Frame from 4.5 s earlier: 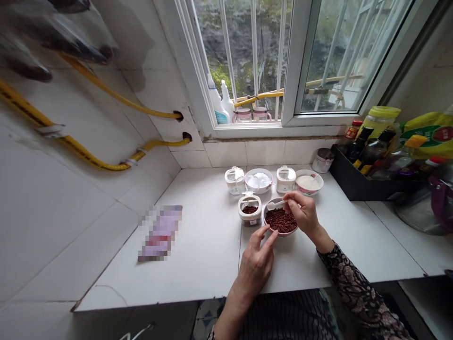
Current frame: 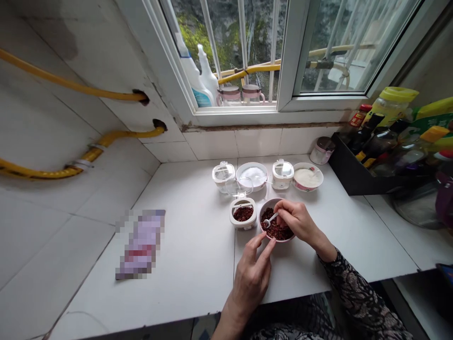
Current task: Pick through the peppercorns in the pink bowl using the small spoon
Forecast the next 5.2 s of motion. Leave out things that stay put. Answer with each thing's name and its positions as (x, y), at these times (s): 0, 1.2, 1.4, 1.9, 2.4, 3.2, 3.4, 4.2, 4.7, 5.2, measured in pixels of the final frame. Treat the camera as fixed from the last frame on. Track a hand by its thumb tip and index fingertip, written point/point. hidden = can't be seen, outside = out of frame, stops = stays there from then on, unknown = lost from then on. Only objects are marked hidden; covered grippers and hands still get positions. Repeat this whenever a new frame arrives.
small white plastic spoon: (272, 218) (259, 206) (258, 206) (272, 215) (275, 211) (276, 209) (274, 216) (275, 209) (255, 210) (274, 212)
right hand: (280, 211)/(276, 216) (271, 208)/(264, 209) (276, 209)/(267, 210) (279, 209)/(274, 213) (283, 202)/(282, 205) (284, 203)/(278, 207) (280, 210)/(275, 215) (284, 199)/(282, 202) (270, 214)/(260, 216) (280, 207)/(276, 212)

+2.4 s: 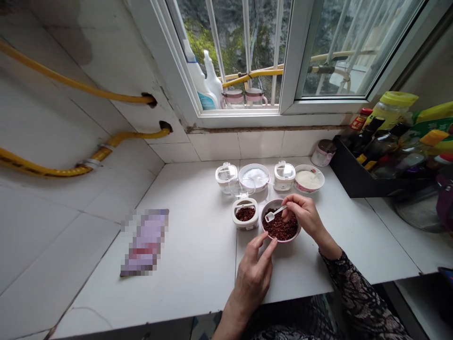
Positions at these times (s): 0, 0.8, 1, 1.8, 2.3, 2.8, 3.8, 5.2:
small white plastic spoon: (276, 212) (277, 210) (275, 217) (276, 210) (257, 210) (275, 213) (276, 209) (273, 216)
right hand: (284, 202)/(283, 206) (285, 204)/(279, 208) (281, 210)/(276, 216) (285, 199)/(284, 203) (272, 214)/(261, 216) (281, 207)/(277, 213) (285, 198)/(284, 202) (280, 209)/(276, 213)

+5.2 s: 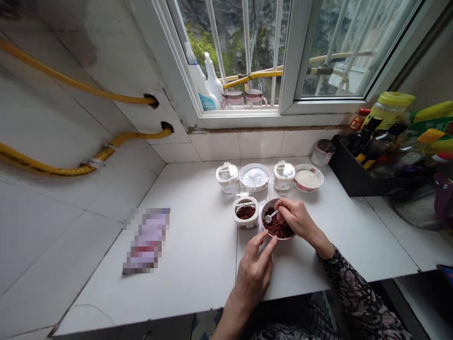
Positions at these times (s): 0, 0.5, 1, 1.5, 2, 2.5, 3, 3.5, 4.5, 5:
small white plastic spoon: (273, 214) (276, 211) (272, 202) (265, 203) (274, 218) (278, 212) (275, 204) (267, 204) (277, 212) (262, 203)
right hand: (280, 208)/(276, 212) (283, 205)/(280, 209) (284, 195)/(281, 198) (279, 204)/(272, 204) (281, 212)/(278, 217) (285, 204)/(283, 207) (285, 196)/(283, 198) (282, 203)/(274, 205) (285, 205)/(283, 207) (274, 205)/(268, 205)

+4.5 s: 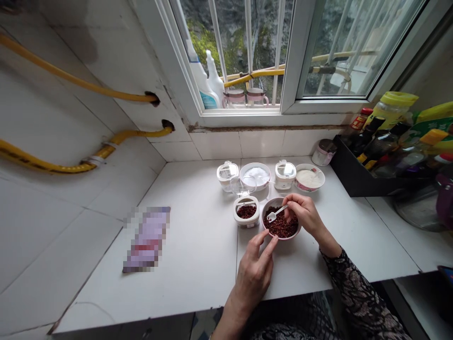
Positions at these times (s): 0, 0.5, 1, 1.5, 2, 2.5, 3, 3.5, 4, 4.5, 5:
small white plastic spoon: (278, 212) (263, 203) (278, 210) (276, 212) (274, 217) (279, 213) (277, 215) (276, 204) (268, 205) (275, 217) (278, 213)
right hand: (286, 204)/(284, 206) (276, 204)/(269, 204) (286, 203)/(281, 209) (284, 206)/(280, 208) (282, 210)/(278, 213) (286, 206)/(283, 209) (286, 205)/(283, 207) (286, 197)/(285, 199) (282, 205)/(275, 206) (282, 210)/(278, 215) (285, 205)/(282, 208)

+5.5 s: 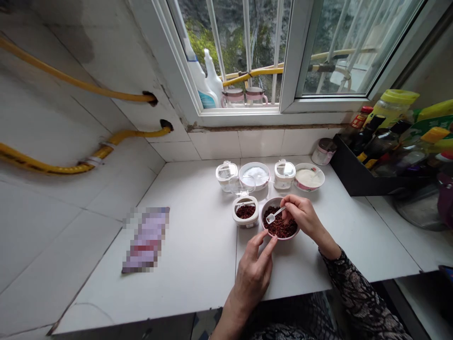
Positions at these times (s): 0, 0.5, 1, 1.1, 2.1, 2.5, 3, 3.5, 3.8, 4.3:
small white plastic spoon: (277, 213) (272, 202) (278, 207) (285, 214) (282, 215) (282, 214) (282, 215) (260, 206) (272, 204) (280, 215)
right hand: (285, 205)/(281, 208) (284, 196)/(281, 198) (289, 199)/(283, 204) (289, 204)/(286, 212) (289, 203)/(286, 209) (288, 203)/(285, 209) (288, 204)/(286, 209) (276, 207)/(268, 207) (286, 202)/(280, 203) (286, 206)/(282, 211)

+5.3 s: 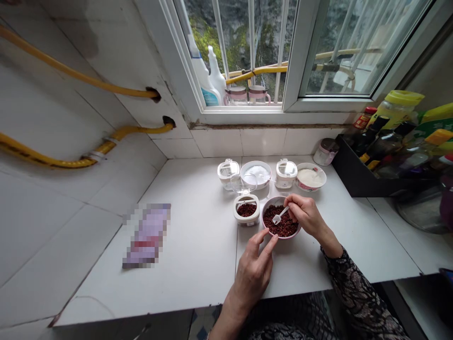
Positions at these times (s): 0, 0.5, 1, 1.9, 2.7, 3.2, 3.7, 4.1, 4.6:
small white plastic spoon: (282, 213) (267, 201) (281, 209) (280, 209) (279, 208) (275, 214) (277, 211) (268, 202) (280, 211)
right hand: (289, 204)/(286, 210) (282, 201)/(276, 201) (288, 200)/(284, 205) (288, 197)/(286, 201) (288, 200)/(283, 205) (283, 206)/(278, 210) (286, 200)/(283, 203) (282, 199)/(276, 199) (287, 202)/(282, 207)

